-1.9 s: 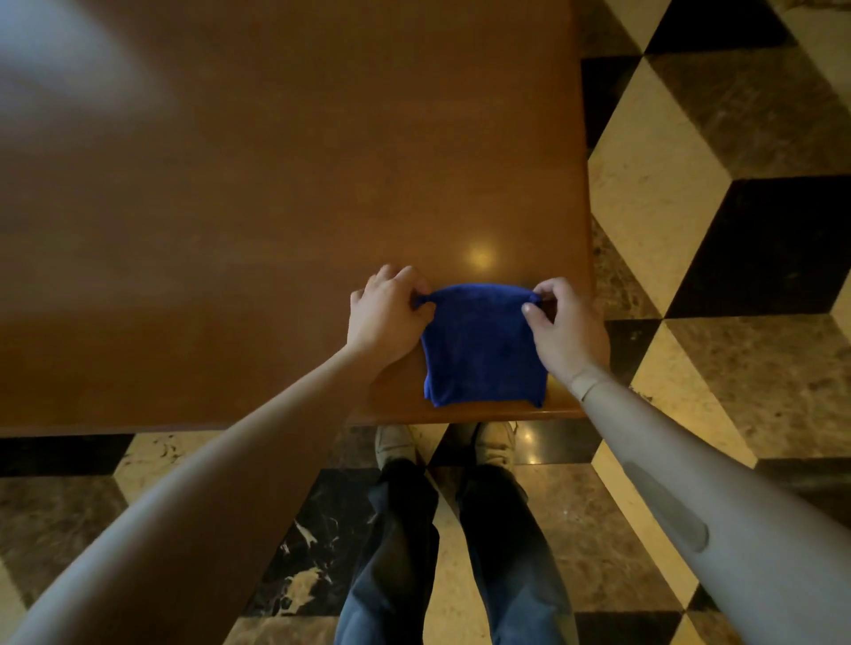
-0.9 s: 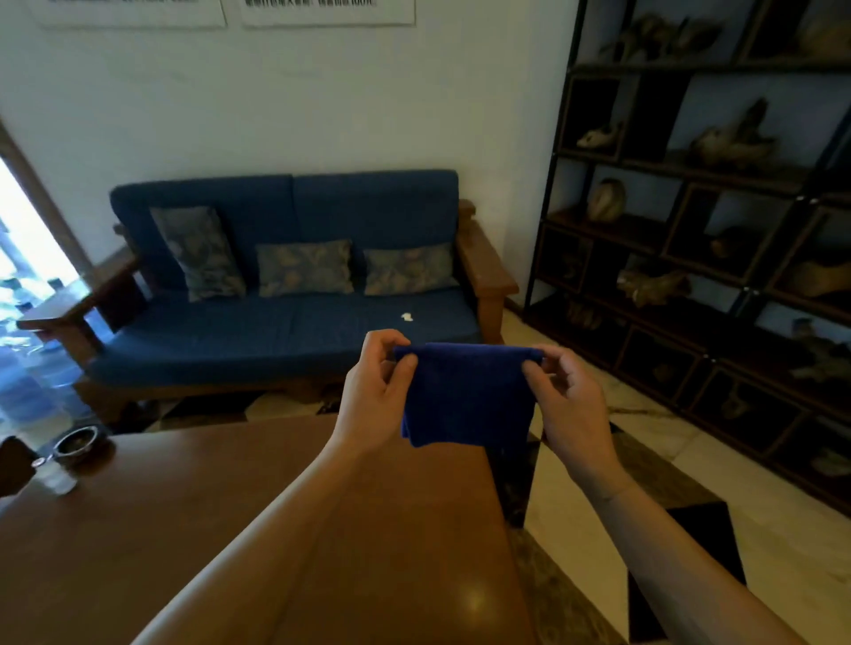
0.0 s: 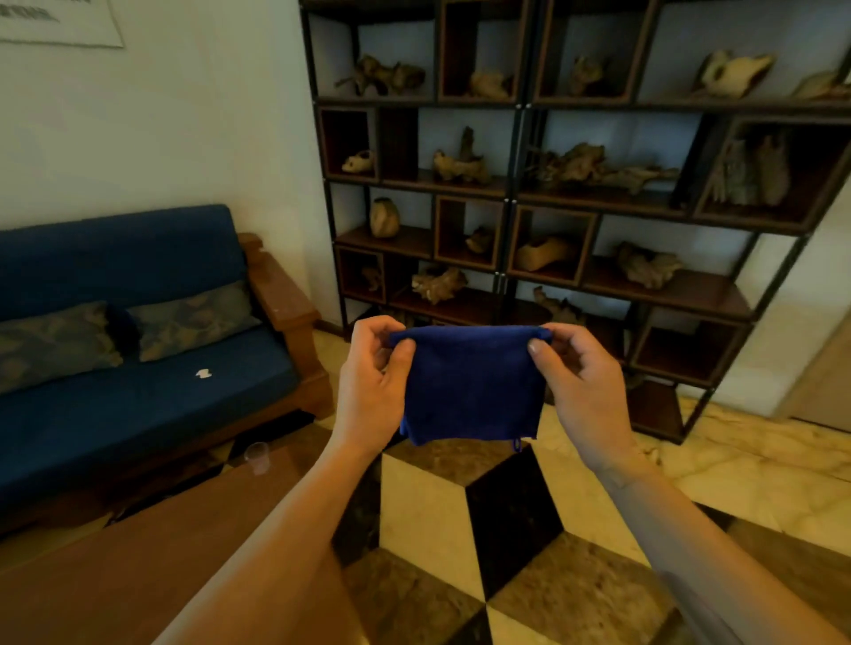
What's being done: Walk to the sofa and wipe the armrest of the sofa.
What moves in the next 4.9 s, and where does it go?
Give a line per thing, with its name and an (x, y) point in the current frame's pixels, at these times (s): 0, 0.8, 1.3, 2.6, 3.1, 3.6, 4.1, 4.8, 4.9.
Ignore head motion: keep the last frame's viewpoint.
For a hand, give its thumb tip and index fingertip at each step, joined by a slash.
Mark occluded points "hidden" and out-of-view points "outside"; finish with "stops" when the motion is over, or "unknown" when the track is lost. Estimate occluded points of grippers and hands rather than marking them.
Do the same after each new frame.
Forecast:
blue cloth: (472, 383) (660, 320) (558, 278) (421, 199) (357, 198) (297, 193) (285, 194) (274, 195) (272, 198)
left hand: (406, 342)/(405, 325) (585, 291)/(590, 275) (503, 255)/(505, 242) (383, 201)/(383, 192) (322, 200)/(321, 191) (269, 196)/(268, 188) (260, 195)/(260, 188) (253, 198)/(252, 192) (252, 201)/(250, 195)
right hand: (534, 337)/(532, 327) (701, 288)/(697, 278) (590, 253)/(588, 244) (431, 189)/(429, 184) (365, 189)/(362, 187) (313, 187)/(309, 185) (298, 189)/(295, 187) (288, 193)/(285, 192) (287, 196)/(285, 195)

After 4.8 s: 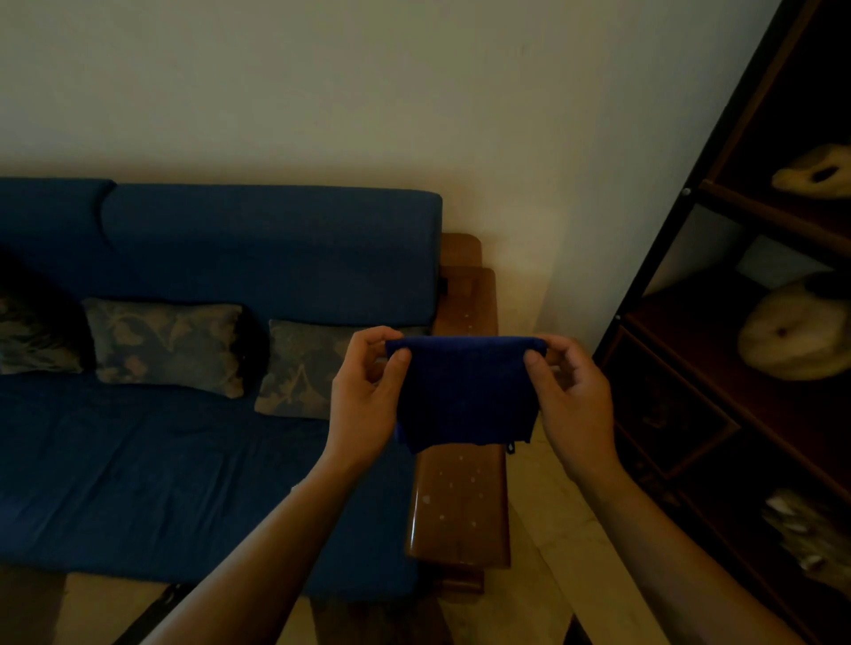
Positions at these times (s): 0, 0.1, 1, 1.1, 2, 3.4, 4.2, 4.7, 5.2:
blue cloth: (467, 391) (463, 388) (453, 523) (455, 529) (459, 515) (446, 374) (484, 341) (484, 309) (493, 430)
left hand: (403, 354)/(404, 338) (401, 354)/(402, 338) (421, 489)/(420, 478) (440, 511)/(432, 485) (474, 544)/(488, 507) (448, 377)/(438, 361) (492, 349)/(498, 336) (493, 314)/(490, 311) (515, 455)/(500, 460)
right hand: (533, 352)/(527, 339) (525, 355)/(521, 342) (487, 492)/(490, 485) (484, 495)/(489, 484) (502, 478)/(513, 468) (474, 396)/(487, 384) (465, 398)/(487, 382) (455, 389)/(477, 381) (533, 404)/(538, 401)

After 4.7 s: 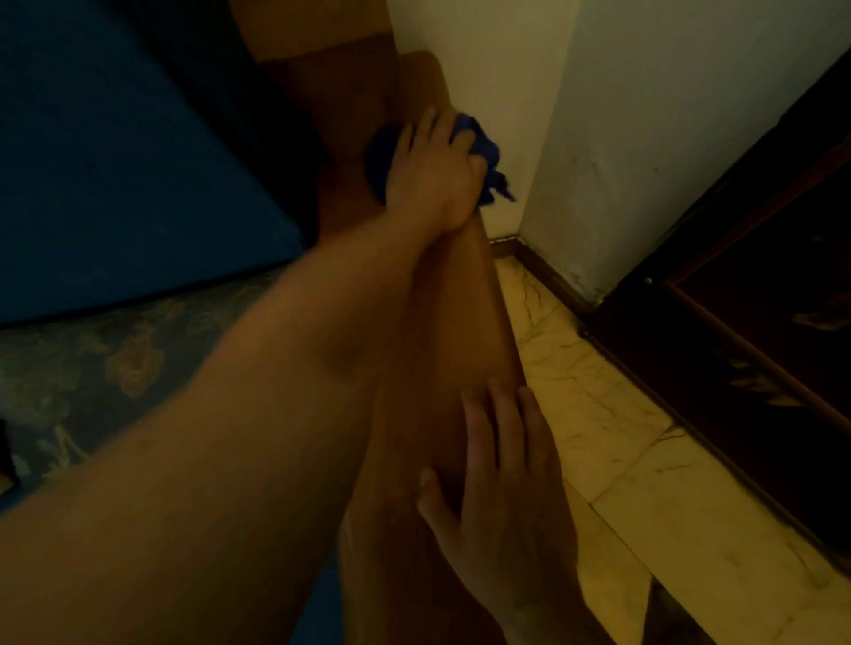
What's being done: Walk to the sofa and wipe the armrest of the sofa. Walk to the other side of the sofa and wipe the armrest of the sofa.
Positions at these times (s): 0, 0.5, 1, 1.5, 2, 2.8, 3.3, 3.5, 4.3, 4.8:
blue cloth: (439, 164) (545, 538) outside outside (366, 374) outside outside outside hidden hidden
left hand: (463, 171)/(453, 164) (632, 630)/(579, 607) outside outside (362, 353)/(313, 331) outside outside outside unknown
right hand: (417, 453)/(468, 392) (658, 464)/(648, 420) outside/(495, 564) outside/(447, 562) (450, 641)/(446, 546) outside outside outside unknown

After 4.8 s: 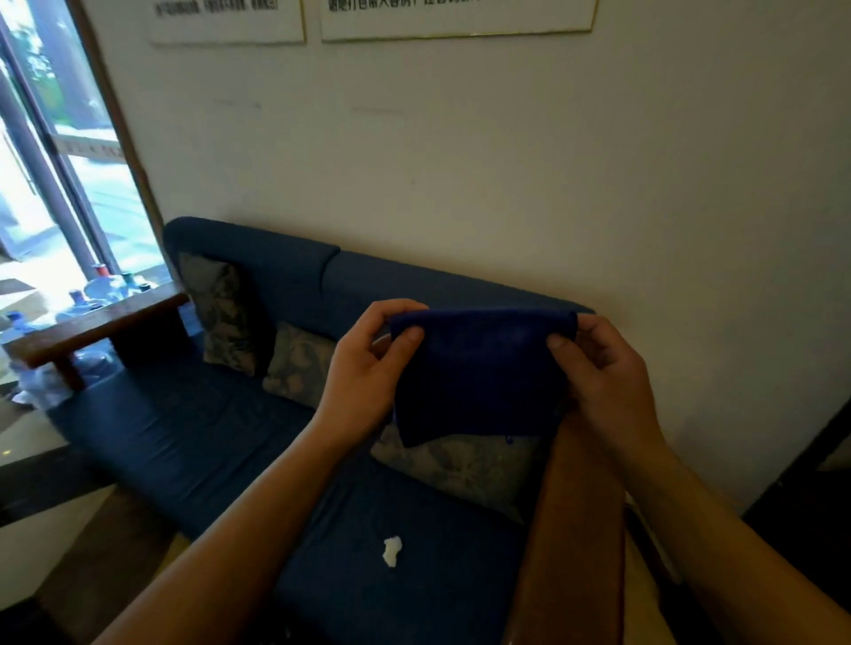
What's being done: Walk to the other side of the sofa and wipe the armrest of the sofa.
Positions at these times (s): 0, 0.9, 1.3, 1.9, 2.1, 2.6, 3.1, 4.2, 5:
blue cloth: (483, 374) outside outside outside outside outside outside outside outside
left hand: (408, 331)/(419, 313) outside outside outside outside outside outside outside outside
right hand: (545, 333)/(542, 322) (79, 415)/(62, 411) (13, 420)/outside (11, 354)/outside outside outside outside outside outside

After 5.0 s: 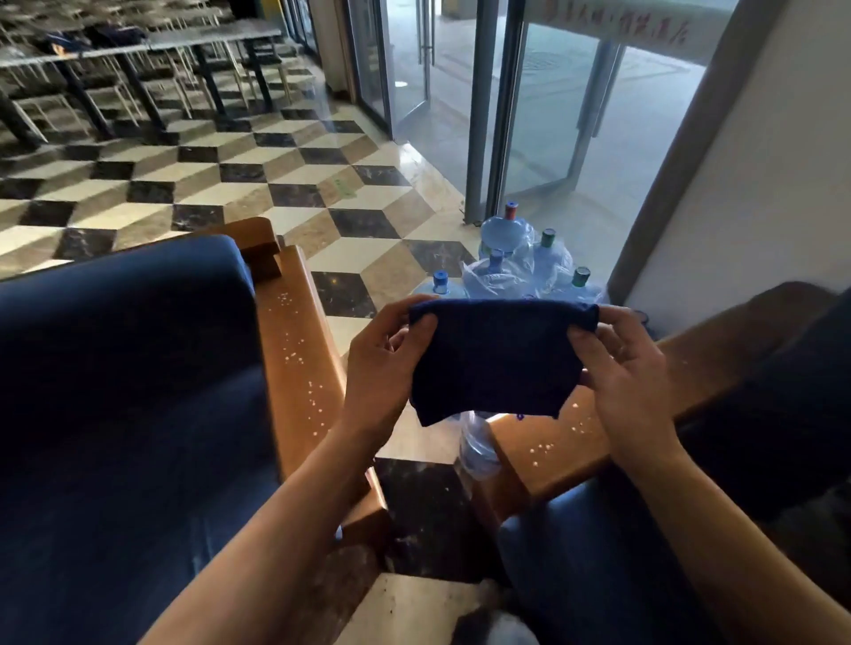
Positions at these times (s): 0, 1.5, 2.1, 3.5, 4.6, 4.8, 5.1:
blue cloth: (499, 359) (614, 323) (534, 435) (643, 407) (658, 359) (698, 362) (682, 349)
left hand: (431, 313)/(444, 295) (594, 289)/(609, 281) (527, 403)/(536, 394) (654, 427)/(669, 432) (666, 358)/(675, 344) (699, 373)/(717, 369) (686, 359)/(706, 351)
right hand: (575, 321)/(574, 313) (668, 343)/(667, 336) (571, 450)/(573, 451) (520, 434)/(518, 422) (645, 395)/(669, 403) (644, 396)/(673, 402) (641, 387)/(680, 389)

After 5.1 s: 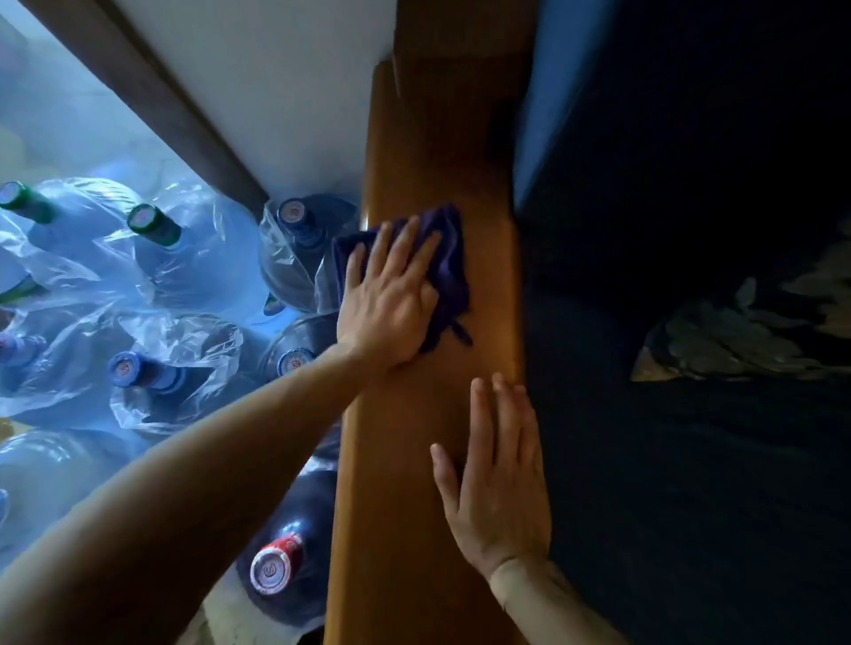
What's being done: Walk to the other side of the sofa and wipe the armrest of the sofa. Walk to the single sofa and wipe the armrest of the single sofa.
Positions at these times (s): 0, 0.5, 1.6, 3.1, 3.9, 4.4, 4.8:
blue cloth: (406, 275) (458, 387) (404, 487) outside outside hidden hidden
left hand: (429, 291)/(434, 238) (472, 391)/(515, 369) (419, 515)/(395, 446) outside outside unknown
right hand: (438, 443)/(487, 380) (390, 551)/(376, 517) (455, 318)/(478, 281) outside/(436, 584) outside unknown

